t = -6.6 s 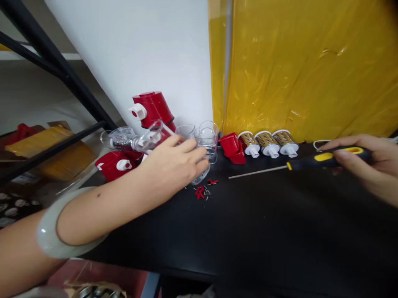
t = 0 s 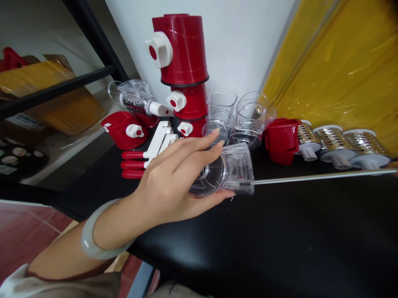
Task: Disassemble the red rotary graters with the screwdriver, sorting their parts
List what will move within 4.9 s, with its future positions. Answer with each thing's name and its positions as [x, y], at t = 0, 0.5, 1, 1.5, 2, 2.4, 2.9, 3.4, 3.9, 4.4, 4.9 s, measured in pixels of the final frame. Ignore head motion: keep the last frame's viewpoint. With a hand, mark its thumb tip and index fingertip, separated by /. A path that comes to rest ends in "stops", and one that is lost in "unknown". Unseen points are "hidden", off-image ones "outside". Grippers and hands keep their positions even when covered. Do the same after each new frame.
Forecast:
black and yellow screwdriver: hidden hidden [345, 163] [278, 175] [265, 172] [254, 163] [251, 163] [250, 165] [252, 166] [253, 165] [309, 180]
clear plastic grater housing: [218, 170] [219, 171] [215, 166] [253, 155] hidden hidden hidden hidden hidden hidden [224, 175]
left hand: [229, 193]/[225, 152] [228, 195]/[221, 153] [224, 191]/[223, 148] [236, 187]/[281, 136] unknown

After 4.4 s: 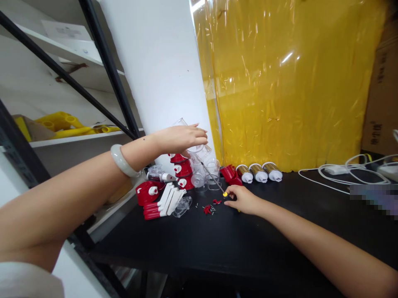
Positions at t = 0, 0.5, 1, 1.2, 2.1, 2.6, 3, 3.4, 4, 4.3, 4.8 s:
black and yellow screwdriver: [223, 192] [261, 195] [262, 198] stops
clear plastic grater housing: [194, 147] [191, 178] [197, 191] [197, 190] [202, 189] [203, 180] [213, 174] [205, 174] [194, 170] [192, 170] [187, 169]
left hand: [192, 155]/[205, 149] [191, 182]/[199, 172] [194, 196]/[203, 188] [194, 195]/[203, 185] [201, 198]/[209, 185] [197, 188]/[187, 176] [216, 189]/[207, 169] [214, 193]/[203, 171] [194, 180]/[187, 170] [191, 179]/[187, 172] [184, 176]/[184, 173]
right hand: [224, 202]/[226, 198] [266, 201]/[269, 198] [266, 203]/[267, 198] [266, 202]/[266, 198] [210, 195]/[214, 186] [216, 184]/[215, 184] [228, 179]/[213, 183] [231, 181]/[217, 180] [223, 179]/[221, 180] [251, 206]/[248, 198] [267, 200]/[267, 200]

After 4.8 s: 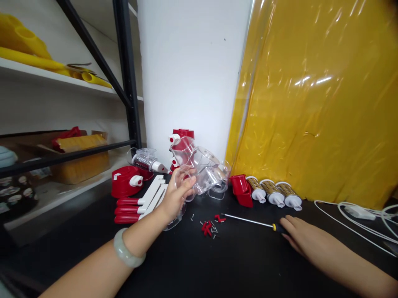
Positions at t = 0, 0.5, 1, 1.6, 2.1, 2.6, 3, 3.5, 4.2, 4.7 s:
black and yellow screwdriver: [271, 226] [255, 213] [254, 217] [255, 220] [254, 218] [251, 225] [244, 224] [230, 202] [233, 205] [233, 206]
clear plastic grater housing: [197, 167] [183, 162] [188, 165] [190, 167] [188, 167] [189, 166] [192, 159] [225, 130] [229, 129] [230, 129]
left hand: [193, 177]/[189, 170] [187, 171]/[177, 166] [191, 175]/[181, 170] [197, 181]/[184, 172] [195, 180]/[182, 172] [196, 182]/[182, 170] [197, 174]/[181, 158] [225, 146]/[214, 124] [230, 148]/[216, 122] [229, 147]/[216, 122]
right hand: [285, 232]/[282, 231] [260, 226]/[258, 224] [261, 232]/[259, 231] [261, 235]/[259, 232] [260, 233]/[261, 232] [255, 240]/[258, 238] [256, 245]/[247, 235] [226, 224]/[219, 212] [226, 215]/[223, 206] [230, 233]/[223, 201]

